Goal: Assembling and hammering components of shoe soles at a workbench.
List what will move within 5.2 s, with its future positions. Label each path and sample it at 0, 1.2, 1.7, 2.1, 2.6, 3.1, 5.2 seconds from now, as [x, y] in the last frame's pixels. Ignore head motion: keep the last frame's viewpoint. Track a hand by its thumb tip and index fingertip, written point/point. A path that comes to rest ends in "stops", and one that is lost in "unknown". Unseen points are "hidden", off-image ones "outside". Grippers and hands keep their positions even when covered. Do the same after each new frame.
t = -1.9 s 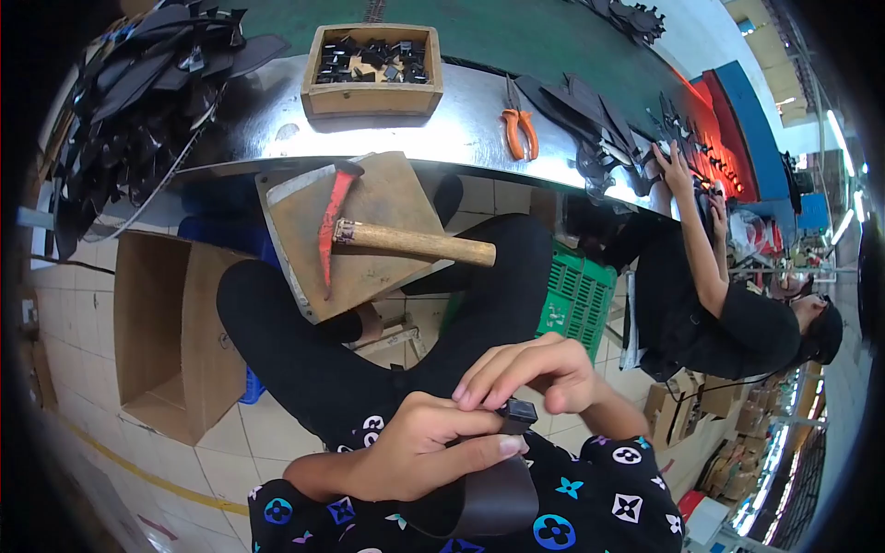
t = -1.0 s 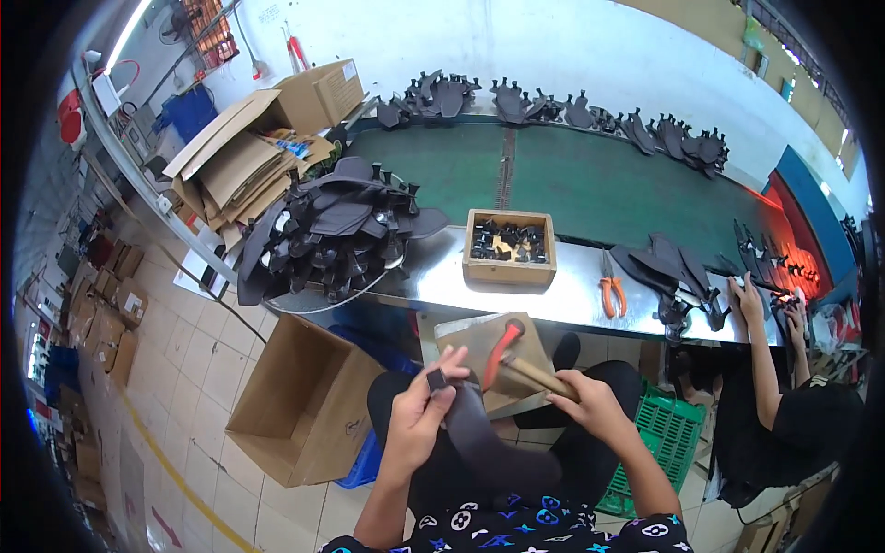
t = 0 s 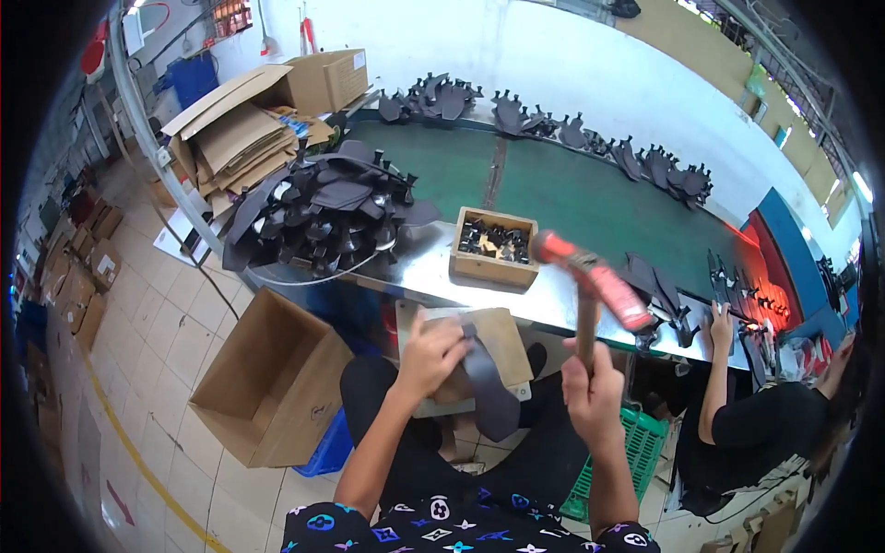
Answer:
red-headed hammer with wooden handle: [588, 311] [480, 370] stops
black heeled shoe sole: [487, 384] [504, 533] [428, 380] hidden hidden hidden hidden
black heeled shoe sole: hidden hidden hidden [651, 257] [676, 282] [505, 233] [539, 352]
left hand: [468, 347]/[465, 339] [536, 505]/[529, 514] [415, 379]/[414, 363] [221, 181]/[224, 181] [245, 144]/[244, 128] [547, 232]/[544, 227] [445, 294]/[468, 246]
right hand: [570, 359]/[569, 345] [549, 492]/[541, 479] [606, 361]/[587, 376] [611, 355]/[603, 364] [680, 296]/[682, 302] [640, 294]/[652, 271] [568, 346]/[546, 345]

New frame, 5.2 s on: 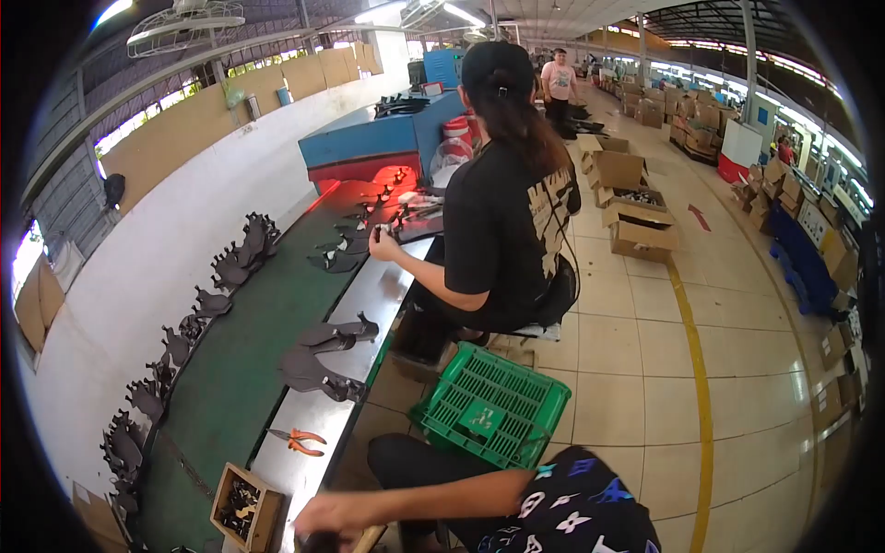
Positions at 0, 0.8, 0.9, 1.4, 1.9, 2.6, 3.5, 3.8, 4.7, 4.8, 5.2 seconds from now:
red-headed hammer with wooden handle: [368, 539] hidden hidden hidden outside [411, 379] [331, 447] [305, 512] [314, 529] stops
black heeled shoe sole: [321, 543] hidden hidden hidden outside outside stops
left hand: outside outside/[274, 548] [273, 545]/[279, 537] outside outside [235, 534]/[227, 535] [256, 535]/[249, 534] outside outside stops
right hand: [310, 529]/[313, 541] outside outside outside outside/[315, 508] [410, 407]/[405, 409] [337, 490]/[317, 480] outside outside outside outside

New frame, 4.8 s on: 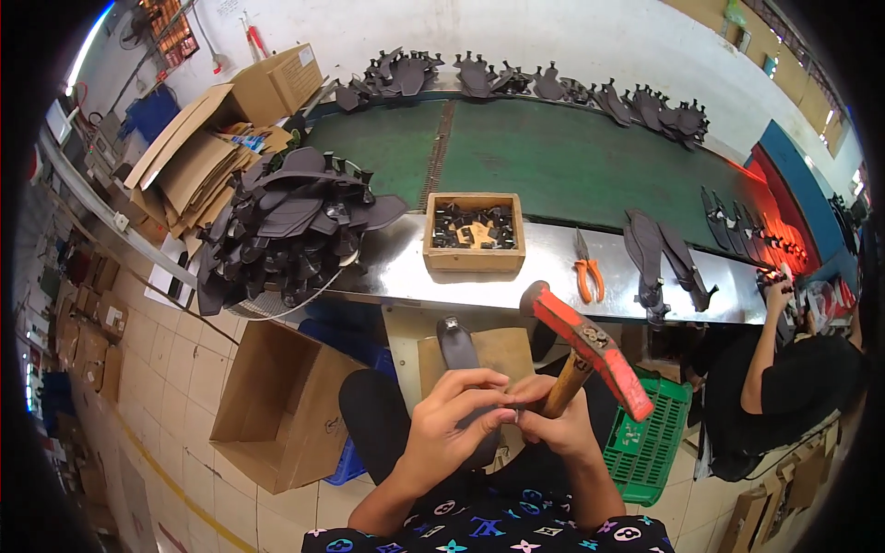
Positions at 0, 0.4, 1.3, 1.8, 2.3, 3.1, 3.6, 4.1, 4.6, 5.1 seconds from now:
red-headed hammer with wooden handle: [574, 371] [563, 364] [462, 345] [526, 341] [537, 384] [560, 353] [492, 389] stops
black heeled shoe sole: [460, 359] [460, 359] [486, 414] [485, 411] [485, 411] [495, 425] [503, 523] [515, 542] [508, 552] [541, 478]
small black heel tip: [512, 411] [502, 400] [481, 364] [471, 349] [469, 348] [480, 377] [512, 460] [525, 481] [523, 502] hidden
left hand: [507, 415]/[504, 398] [490, 406]/[492, 388] [470, 359]/[463, 336] [472, 361]/[472, 343] [472, 368]/[452, 324] [478, 394]/[478, 378] [511, 484]/[523, 491] [524, 500]/[539, 515] [519, 519]/[544, 500] [527, 515]/[550, 487]
right hand: [513, 421]/[513, 401] [511, 409]/[510, 393] [482, 357]/[476, 343] [517, 388]/[523, 350] [534, 429]/[537, 389] [559, 386]/[559, 345] [519, 449]/[489, 449] [547, 469]/[503, 492] [522, 512]/[494, 498] [553, 446]/[536, 428]

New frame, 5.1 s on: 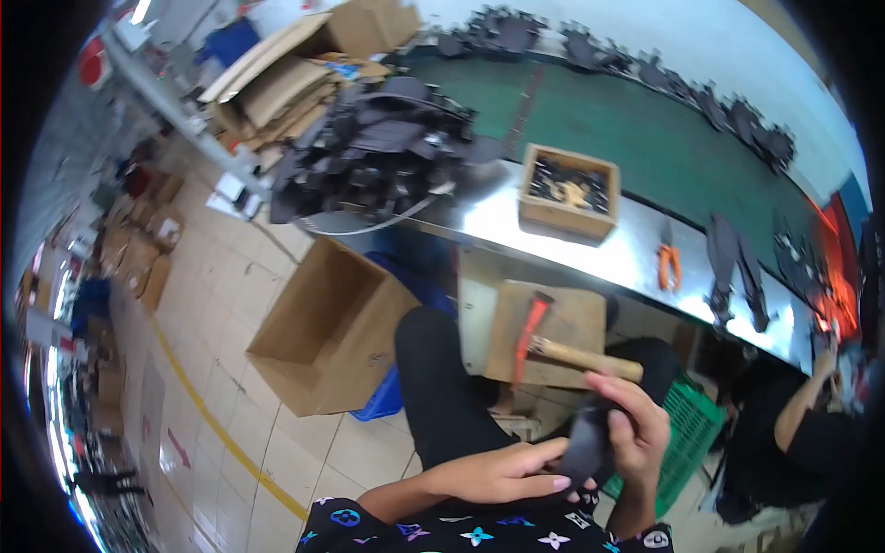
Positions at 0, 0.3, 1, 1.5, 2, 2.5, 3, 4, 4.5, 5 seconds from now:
black heeled shoe sole: [585, 449] [549, 475] [563, 480] [345, 330] [238, 221] [292, 139] [291, 138] hidden hidden hidden
black heeled shoe sole: [722, 259] [722, 259] [722, 259] [722, 259] [722, 259] [722, 259] [722, 259] [722, 259] [726, 260] [687, 213]
square tan hammering block: [548, 335] [548, 335] [548, 335] [548, 335] [548, 335] [548, 335] [537, 325] [528, 329] [585, 343] [585, 343]
pale metal work stand: [477, 311] [477, 311] [477, 311] [477, 311] [477, 311] [477, 311] [463, 311] [453, 327] [482, 297] [482, 297]
left hand: [565, 485]/[592, 461] [542, 496]/[561, 491] [550, 505]/[568, 498] [552, 420]/[552, 410] [207, 211]/[219, 200] [291, 121]/[277, 106] [462, 266]/[453, 265] [445, 258]/[454, 267] [442, 276]/[435, 264] [538, 312]/[505, 241]
right hand: [612, 414]/[599, 392] [577, 415]/[559, 406] [582, 415]/[558, 408] [570, 336]/[548, 321] [666, 372]/[657, 360] [538, 391]/[552, 366] [558, 380]/[559, 361] [542, 376]/[558, 361] [712, 296]/[731, 295] [673, 235]/[647, 223]

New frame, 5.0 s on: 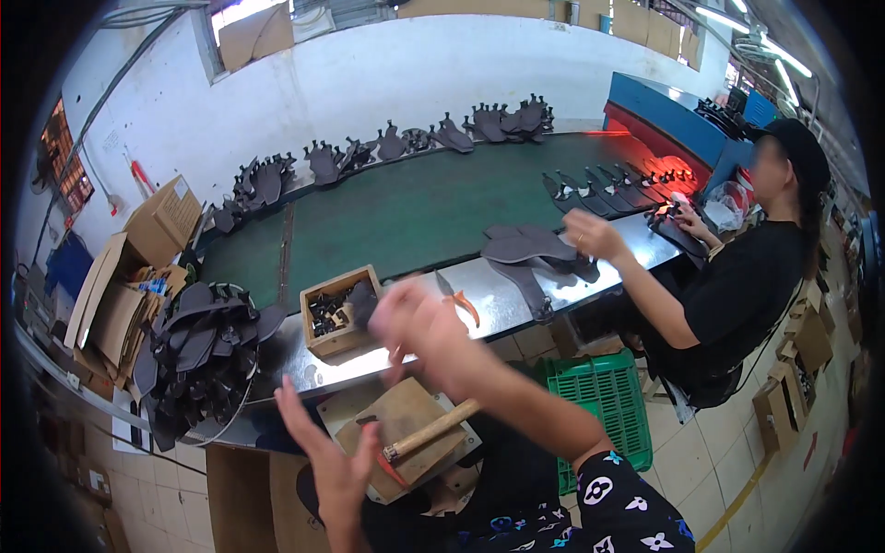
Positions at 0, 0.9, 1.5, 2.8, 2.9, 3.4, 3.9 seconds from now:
red-headed hammer with wooden handle: [415, 440] [429, 436] [407, 410] [502, 356] [466, 360] [436, 355] [382, 368]
black heeled shoe sole: [371, 307] [373, 462] [362, 439] [391, 456] [391, 456] [388, 453] [409, 442]
small black heel tip: hidden hidden hidden [371, 351] [381, 385] [392, 390] [373, 393]
left hand: [356, 427]/[295, 394] [347, 430]/[355, 412] [327, 391]/[343, 383] [361, 363]/[355, 348] [373, 400]/[349, 380] [377, 401]/[351, 385] [382, 394]/[373, 380]
right hand: [390, 320]/[379, 319] [455, 452]/[446, 423] [432, 428]/[426, 401] [463, 384]/[454, 384] [427, 389]/[417, 387] [400, 402]/[397, 393] [380, 388]/[376, 378]

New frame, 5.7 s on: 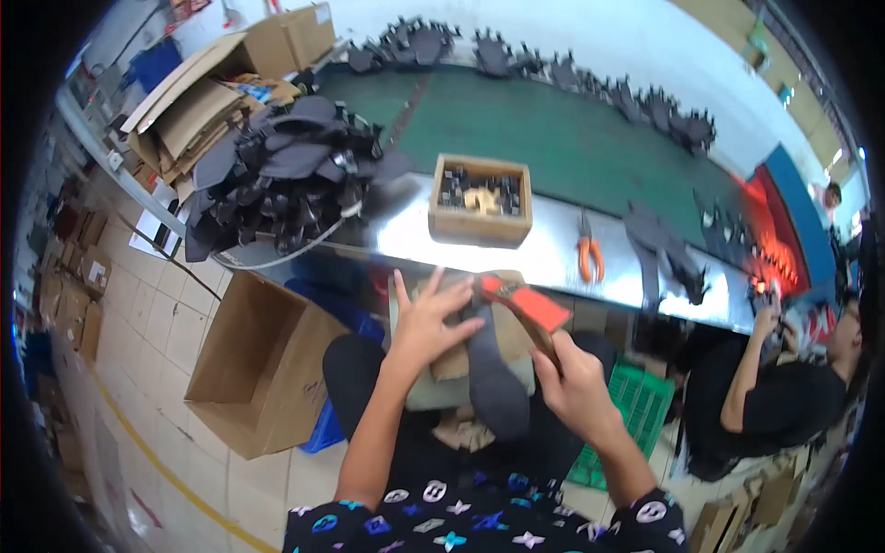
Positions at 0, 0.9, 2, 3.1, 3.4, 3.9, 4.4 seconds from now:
red-headed hammer with wooden handle: [536, 325] [495, 337] stops
black heeled shoe sole: [491, 371] [486, 509] [533, 427] hidden hidden hidden hidden
black heeled shoe sole: [664, 242] [664, 242] [664, 242] [667, 243] [671, 238] [689, 234] [688, 266]
left hand: [477, 324]/[466, 278] [518, 479]/[540, 485] [517, 416]/[534, 406] [273, 83]/[263, 81] [269, 114]/[260, 112] [240, 140]/[235, 139] [218, 164]/[220, 153]
right hand: [538, 359]/[538, 323] [543, 475]/[515, 448] [583, 374]/[579, 360] [685, 271]/[696, 274] [698, 237]/[703, 246] [724, 264]/[728, 269] [722, 316]/[730, 314]

